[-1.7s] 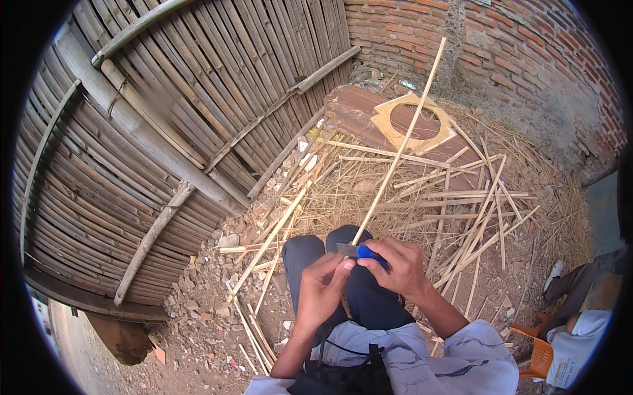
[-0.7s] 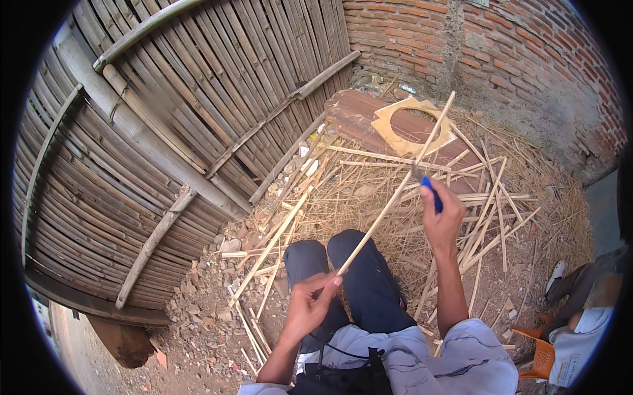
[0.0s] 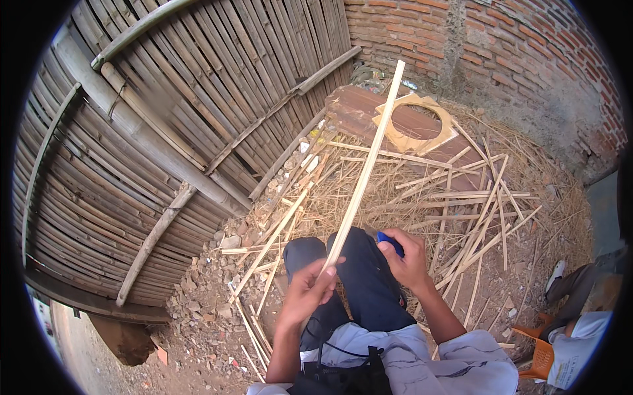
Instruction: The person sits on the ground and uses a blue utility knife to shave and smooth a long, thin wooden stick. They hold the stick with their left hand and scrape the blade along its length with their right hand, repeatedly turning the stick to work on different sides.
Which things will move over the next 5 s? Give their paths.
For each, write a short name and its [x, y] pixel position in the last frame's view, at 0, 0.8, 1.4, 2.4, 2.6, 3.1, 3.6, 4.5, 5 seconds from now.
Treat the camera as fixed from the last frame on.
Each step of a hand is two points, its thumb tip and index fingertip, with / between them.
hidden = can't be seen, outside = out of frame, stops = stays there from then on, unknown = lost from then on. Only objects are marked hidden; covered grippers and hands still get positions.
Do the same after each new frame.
long thin wooden stick: [366, 173] [393, 169] [391, 198] [387, 179] [387, 180] [372, 190] [394, 171] [368, 193] [384, 183]
blue utility knife: [387, 241] [356, 259] [401, 213] [359, 261] [361, 255] [432, 191] [359, 259] [431, 182] [356, 260]
left hand: [333, 268]/[343, 261] [347, 269]/[347, 262] [346, 284]/[344, 272] [351, 275]/[342, 260] [348, 274]/[339, 259] [329, 281]/[329, 268] [347, 273]/[350, 261] [323, 283]/[326, 274] [346, 277]/[341, 260]
right hand: [378, 243]/[381, 235] [351, 268]/[359, 254] [398, 215]/[405, 206] [354, 268]/[361, 254] [357, 260]/[366, 248] [426, 193]/[427, 192] [354, 266]/[362, 253] [428, 186]/[428, 184] [350, 267]/[358, 255]

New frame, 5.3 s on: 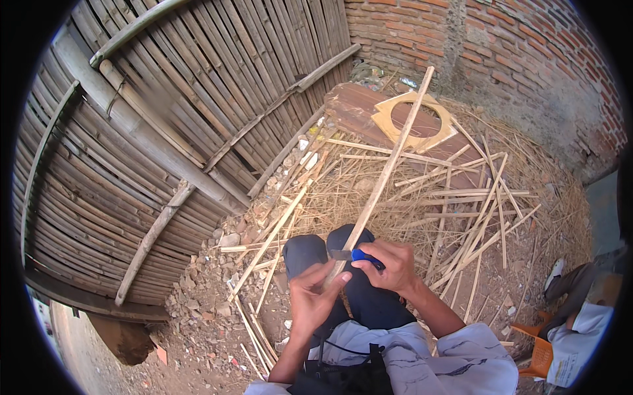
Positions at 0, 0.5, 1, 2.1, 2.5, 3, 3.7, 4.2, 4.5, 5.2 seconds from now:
long thin wooden stick: [385, 178] [356, 183] [365, 173] [401, 167] [404, 162] [398, 162] [396, 198] [395, 175] [394, 176] [347, 225]
blue utility knife: [358, 256] [438, 182] [393, 222] [374, 248] [367, 256] [362, 261] [442, 182] [368, 248] [366, 246] [454, 190]
left hand: [347, 276]/[340, 261] [316, 274]/[326, 269] [337, 268]/[335, 246] [342, 266]/[353, 261] [351, 268]/[348, 254] [356, 269]/[349, 257] [343, 280]/[343, 274] [348, 263]/[353, 254] [347, 264]/[350, 253] [301, 285]/[302, 281]
right hand: [353, 261]/[362, 247] [434, 182]/[437, 182] [392, 228]/[388, 220] [368, 254]/[375, 242] [359, 267]/[368, 251] [357, 269]/[365, 254] [436, 182]/[438, 181] [363, 256]/[371, 245] [360, 253]/[370, 242] [450, 190]/[453, 192]

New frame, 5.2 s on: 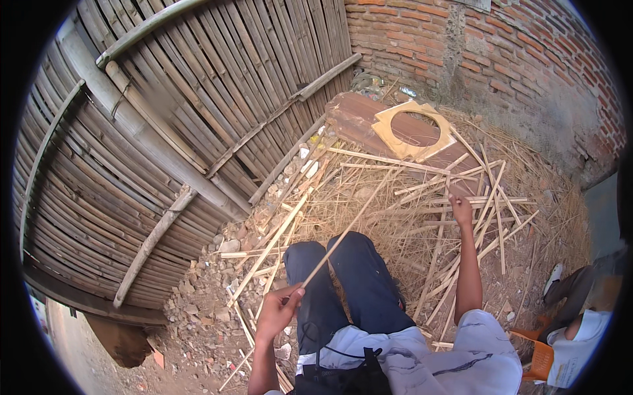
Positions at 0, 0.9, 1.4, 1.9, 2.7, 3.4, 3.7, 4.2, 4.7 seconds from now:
long thin wooden stick: [346, 232] [351, 178] [373, 172] [377, 175] [395, 174] [380, 176] [378, 183] [366, 220] [122, 272]
blue utility knife: [451, 197] [421, 261] [417, 262] [417, 258] [377, 261] [363, 259] [368, 244] [462, 162] [419, 227]
left hand: [301, 292]/[303, 288] [329, 261]/[321, 237] [338, 263]/[332, 239] [340, 265]/[334, 241] [361, 270]/[352, 259] [353, 264]/[350, 273] [348, 266]/[344, 274] [331, 285]/[322, 295] [129, 264]/[141, 253]
right hand: [447, 197]/[451, 199] [416, 264]/[420, 251] [413, 267]/[415, 253] [414, 262]/[419, 242] [369, 270]/[371, 252] [361, 268]/[362, 251] [366, 251]/[369, 237] [458, 160]/[458, 159] [410, 226]/[409, 224]

